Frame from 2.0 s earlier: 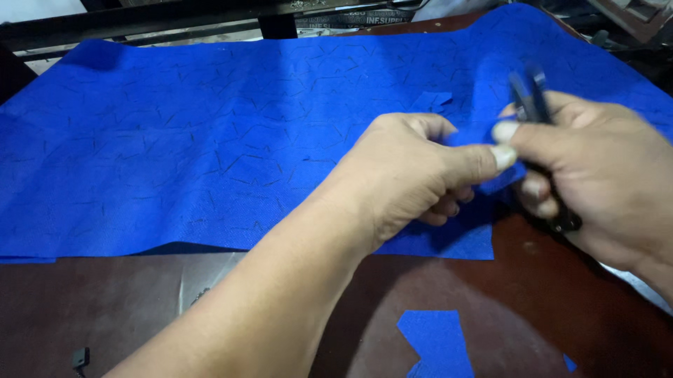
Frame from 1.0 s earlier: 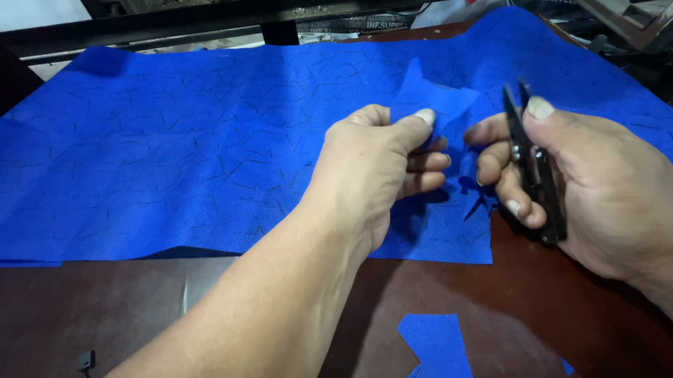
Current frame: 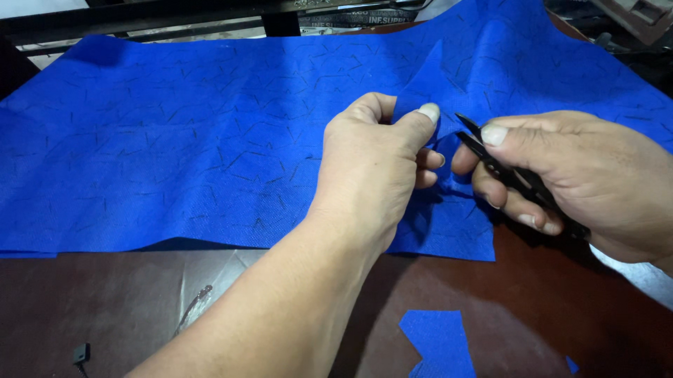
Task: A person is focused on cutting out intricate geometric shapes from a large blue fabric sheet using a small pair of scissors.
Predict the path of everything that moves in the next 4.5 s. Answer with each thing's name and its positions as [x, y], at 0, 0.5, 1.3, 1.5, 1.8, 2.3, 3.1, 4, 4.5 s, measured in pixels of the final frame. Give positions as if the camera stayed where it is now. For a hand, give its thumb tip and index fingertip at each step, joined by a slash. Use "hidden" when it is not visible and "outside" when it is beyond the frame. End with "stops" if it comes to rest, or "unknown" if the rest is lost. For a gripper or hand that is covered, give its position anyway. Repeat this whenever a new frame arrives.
left hand: [435, 107]/[420, 121] [410, 97]/[391, 116] [447, 106]/[427, 133] [439, 101]/[422, 131] [448, 132]/[414, 141] [448, 134]/[415, 145] [427, 120]/[409, 118] [422, 103]/[416, 118] [443, 119]/[420, 123]

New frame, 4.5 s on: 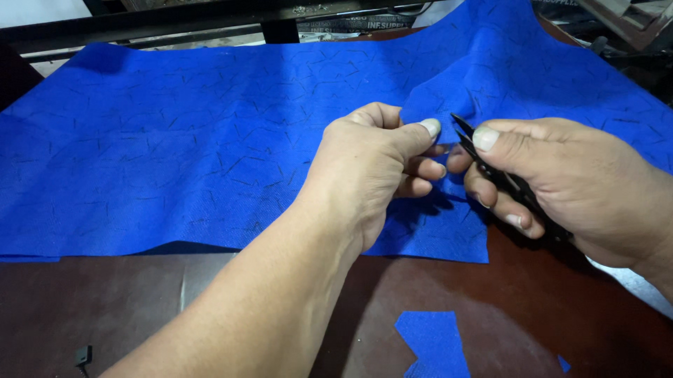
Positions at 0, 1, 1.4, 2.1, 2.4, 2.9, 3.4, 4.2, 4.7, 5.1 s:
left hand: [438, 124]/[415, 127] [447, 120]/[422, 141] [430, 125]/[410, 128] [433, 114]/[422, 121] [436, 117]/[423, 127] [440, 121]/[416, 124] [431, 119]/[424, 128] [430, 122]/[422, 127] [442, 128]/[423, 126] [434, 125]/[415, 123]
right hand: [477, 131]/[450, 174] [472, 132]/[458, 167] [485, 134]/[460, 178] [474, 140]/[449, 181] [466, 139]/[452, 183] [465, 142]/[452, 185] [466, 143]/[453, 185] [466, 140]/[458, 184] [470, 136]/[475, 189] [476, 134]/[481, 200]

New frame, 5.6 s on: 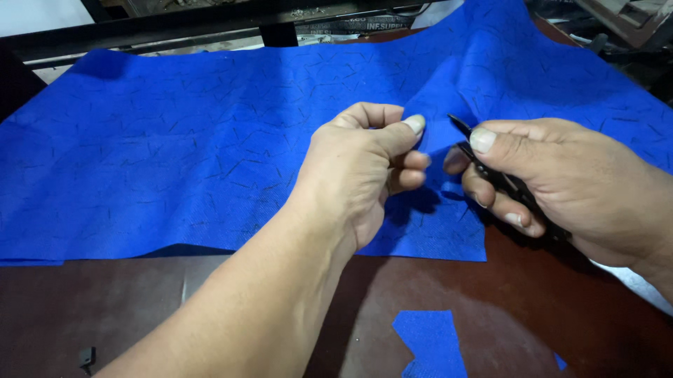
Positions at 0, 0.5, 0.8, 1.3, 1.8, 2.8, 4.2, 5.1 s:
left hand: [422, 123]/[403, 119] [443, 126]/[428, 130] [443, 122]/[428, 128] [445, 128]/[419, 136] [450, 129]/[429, 136] [448, 127]/[437, 137] [434, 131]/[423, 122] [442, 129]/[425, 128]
right hand: [474, 132]/[445, 174] [469, 135]/[453, 175] [470, 133]/[459, 176] [469, 133]/[456, 173] [468, 133]/[462, 177] [466, 136]/[461, 177] [463, 142]/[451, 184] [462, 142]/[481, 196]

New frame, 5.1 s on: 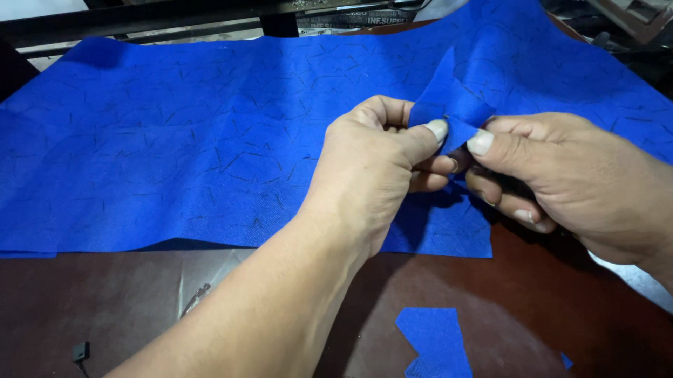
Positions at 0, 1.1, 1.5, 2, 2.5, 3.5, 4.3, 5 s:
left hand: [447, 122]/[429, 122] [441, 112]/[432, 116] [453, 115]/[432, 118] [455, 119]/[432, 129] [464, 113]/[441, 127] [442, 117]/[423, 124] [434, 110]/[438, 108] [427, 88]/[424, 118]
right hand: [467, 137]/[485, 193] [468, 134]/[486, 194] [477, 127]/[483, 189] [476, 126]/[479, 185] [479, 121]/[487, 177] [486, 121]/[474, 173] [480, 130]/[476, 197] [472, 129]/[491, 185]

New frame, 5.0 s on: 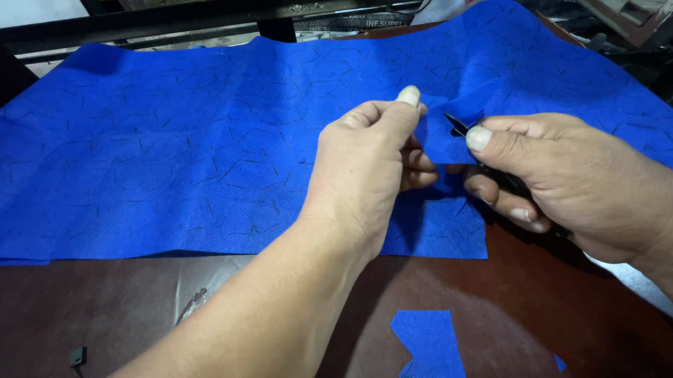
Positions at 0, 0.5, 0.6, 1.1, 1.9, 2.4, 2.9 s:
small blue fabric cutout: [445, 142] [448, 140] [448, 140] [450, 140] [452, 144] [403, 105] [278, 138]
left hand: [419, 93]/[416, 123] [439, 119]/[424, 119] [440, 120]/[425, 119] [441, 119]/[428, 120] [446, 126]/[434, 124] [401, 116]/[379, 93] [277, 150]/[282, 150]
right hand: [465, 132]/[484, 188] [467, 132]/[481, 182] [468, 131]/[486, 184] [469, 130]/[482, 181] [469, 124]/[487, 182] [497, 119]/[461, 152] [487, 124]/[458, 158]

